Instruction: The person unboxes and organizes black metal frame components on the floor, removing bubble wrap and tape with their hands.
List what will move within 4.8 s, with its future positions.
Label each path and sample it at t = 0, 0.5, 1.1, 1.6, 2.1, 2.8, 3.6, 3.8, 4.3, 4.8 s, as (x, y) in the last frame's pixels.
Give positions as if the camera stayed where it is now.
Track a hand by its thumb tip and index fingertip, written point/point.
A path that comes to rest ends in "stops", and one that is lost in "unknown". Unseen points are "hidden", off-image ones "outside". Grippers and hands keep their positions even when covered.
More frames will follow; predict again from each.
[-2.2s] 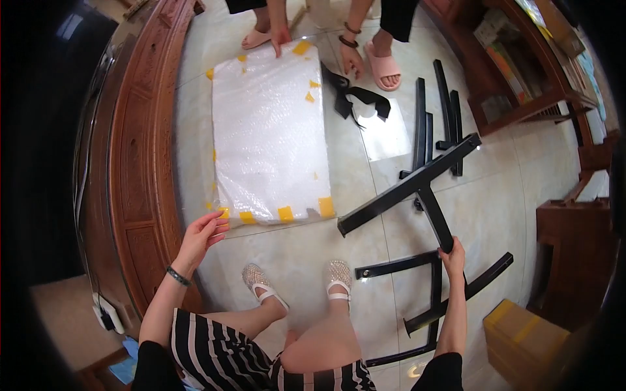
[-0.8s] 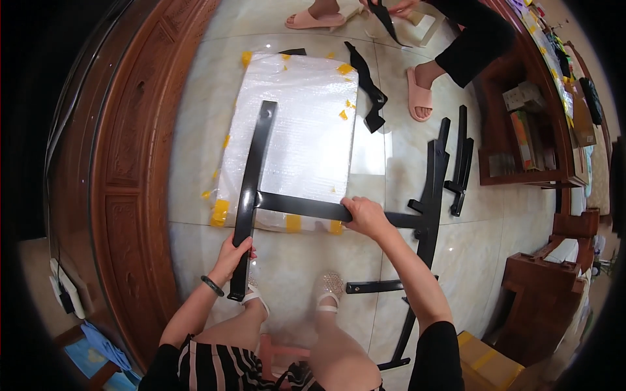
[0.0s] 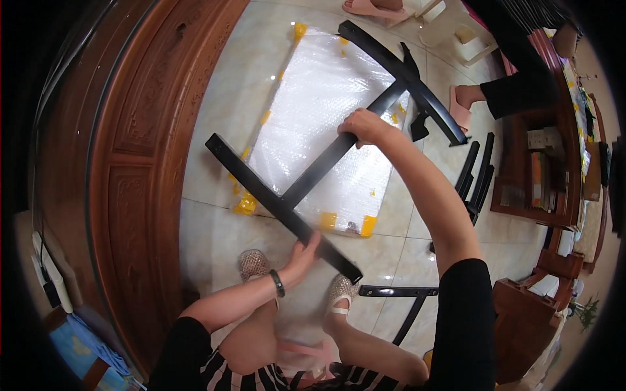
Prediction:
black H-shaped metal frame with central crossbar: (342, 145) (339, 136) (340, 126) (331, 124) (342, 121) stops
black hinged metal support with knob: (464, 184) (464, 184) (464, 184) (464, 184) (450, 195) (443, 232) (376, 160) (364, 144) (370, 164) (353, 156)
left hand: (316, 234)/(320, 239) (351, 218)/(358, 223) (345, 216)/(350, 222) (336, 209)/(339, 217) (332, 216)/(335, 236) (390, 247)/(384, 237) (342, 117)/(336, 120) (343, 105)/(338, 107) (377, 139)/(372, 135) (367, 138)/(363, 138)
right hand: (360, 144)/(343, 133) (345, 120)/(336, 121) (352, 147)/(367, 125) (392, 200)/(398, 192) (436, 206)/(448, 217) (431, 257)/(444, 255) (378, 150)/(373, 152) (370, 142)/(368, 142) (372, 176)/(366, 176) (363, 169)/(359, 172)

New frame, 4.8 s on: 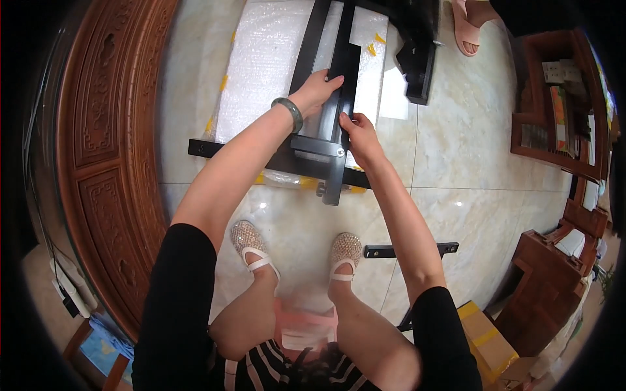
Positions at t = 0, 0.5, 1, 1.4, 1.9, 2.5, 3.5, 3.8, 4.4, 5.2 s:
black metal frame with offset crossbar: (407, 317) (407, 317) (407, 317) (407, 317) (407, 317) (407, 317) (424, 294) (426, 295) (433, 282) (434, 278)
black hinged metal support with knob: (340, 103) (365, 138) (387, 139) (376, 130) (344, 100) (327, 98) (358, 91) (358, 73) stops
left hand: (351, 80)/(349, 81) (367, 117)/(357, 110) (390, 149)/(379, 134) (375, 133)/(369, 113) (340, 98)/(338, 94) (337, 100)/(315, 90) (363, 95)/(350, 81) (358, 109)/(347, 78) (227, 161)/(230, 147) (221, 148)/(224, 137)
right hand: (350, 115)/(349, 120) (370, 159)/(368, 157) (387, 173)/(387, 172) (366, 150)/(373, 150) (329, 108)/(349, 117) (335, 137)/(357, 124) (419, 286)/(431, 282) (422, 283)/(434, 279) (429, 270)/(440, 265) (439, 219)/(441, 214)

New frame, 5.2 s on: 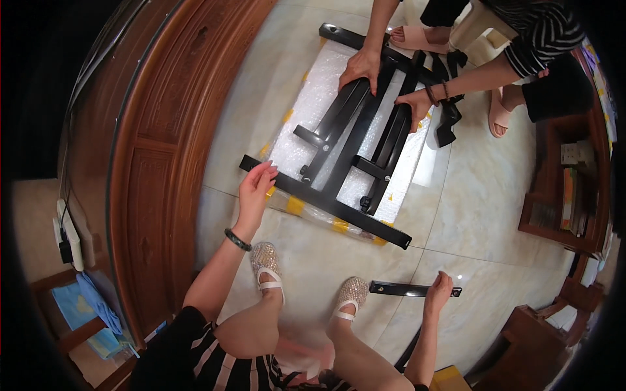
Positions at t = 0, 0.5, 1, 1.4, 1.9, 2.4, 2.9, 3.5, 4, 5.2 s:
black hinged metal support with knob: (393, 140) (393, 140) (393, 140) (393, 140) (393, 140) (393, 140) (380, 164) (389, 159) (400, 144) (394, 136)
left hand: (267, 172)/(271, 163) (268, 173)/(273, 164) (265, 176)/(269, 167) (265, 178)/(270, 169) (258, 176)/(262, 167) (263, 173)/(268, 164) (325, 150)/(330, 141) (354, 166)/(352, 157) (356, 161)/(355, 148) (294, 166)/(300, 158)
right hand: (438, 277)/(441, 273) (414, 254)/(412, 251) (410, 245)/(408, 245) (411, 244)/(410, 244) (410, 240)/(409, 239) (407, 230)/(406, 228) (383, 170)/(388, 172) (379, 165)/(382, 162) (395, 152)/(397, 150) (385, 151)/(388, 145)

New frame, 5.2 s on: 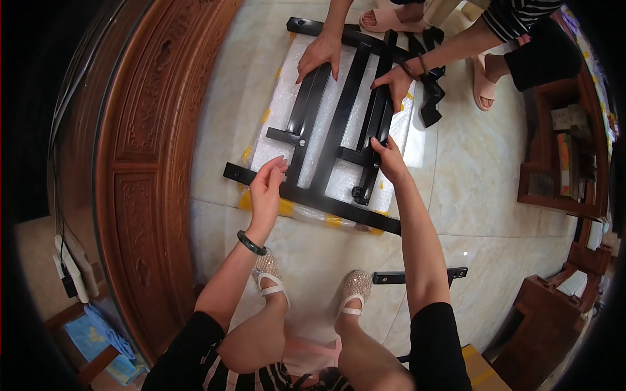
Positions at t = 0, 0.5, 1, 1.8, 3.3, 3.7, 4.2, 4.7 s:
black hinged metal support with knob: (377, 122) (386, 124) (374, 121) (381, 126) (380, 124) (380, 123) (396, 120) (384, 139)
black hinged metal support with knob: (307, 106) (307, 106) (307, 106) (312, 104) (326, 108) stops
left hand: (276, 167)/(282, 158) (278, 167)/(283, 158) (274, 166)/(280, 157) (288, 161)/(281, 152) (310, 174)/(303, 160) (290, 163)/(291, 154) (293, 170)/(297, 159) (357, 217)/(355, 202)
right hand: (370, 138)/(372, 132) (366, 142)/(394, 139) (358, 144)/(385, 139) (381, 158)/(387, 149) (375, 161)/(381, 150) (358, 132)/(392, 125) (384, 130)/(402, 124) (394, 163)/(367, 143)

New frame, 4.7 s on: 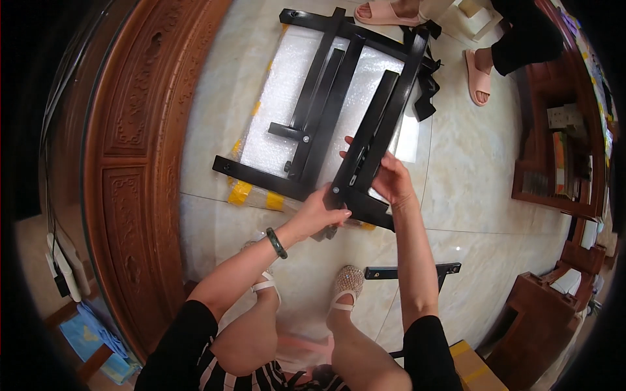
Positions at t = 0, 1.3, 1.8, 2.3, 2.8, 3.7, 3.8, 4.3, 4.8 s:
black hinged metal support with knob: (376, 132) (357, 108) (351, 107) (354, 111) (368, 122) (355, 106) (357, 103) (442, 144) (508, 216)
black hinged metal support with knob: (317, 98) (314, 102) (314, 100) (301, 90) (307, 96) (307, 96) (307, 96) (307, 96) hidden
left hand: (348, 212)/(346, 197) (301, 157)/(295, 145) (302, 158)/(294, 145) (298, 158)/(290, 143) (281, 179)/(278, 160) (276, 211)/(276, 190) (271, 210)/(271, 189) stops
right hand: (386, 157)/(359, 136) (342, 114)/(372, 104) (338, 114)/(369, 104) (334, 121)/(370, 111) (425, 293)/(430, 289) (334, 114)/(366, 111) (338, 111)/(367, 110) (446, 124)/(469, 116) (555, 187)/(550, 165)

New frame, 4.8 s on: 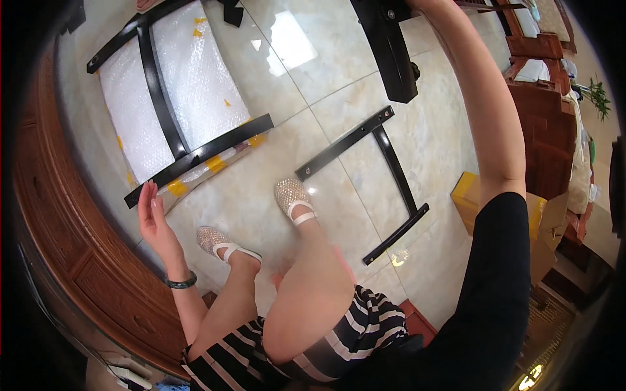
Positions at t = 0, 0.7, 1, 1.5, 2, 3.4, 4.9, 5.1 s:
black metal frame with offset crossbar: (397, 172) (397, 172) (402, 177) (420, 161) (215, 81) (123, 124) (119, 118) (119, 114)
black hinged metal support with knob: (383, 29) outside hidden hidden hidden hidden hidden hidden
left hand: (154, 200)/(148, 183) (165, 209)/(159, 196) (156, 222)/(150, 209) (171, 201)/(168, 186) (171, 207)/(176, 189) (205, 164)/(216, 159) (153, 155)/(143, 159) (152, 157)/(142, 161)
right hand: outside (406, 157)/(423, 149) (389, 178)/(402, 165) (414, 163)/(424, 150) (260, 75)/(254, 64) (139, 119)/(141, 115) (237, 154)/(222, 138) (236, 156)/(221, 140)

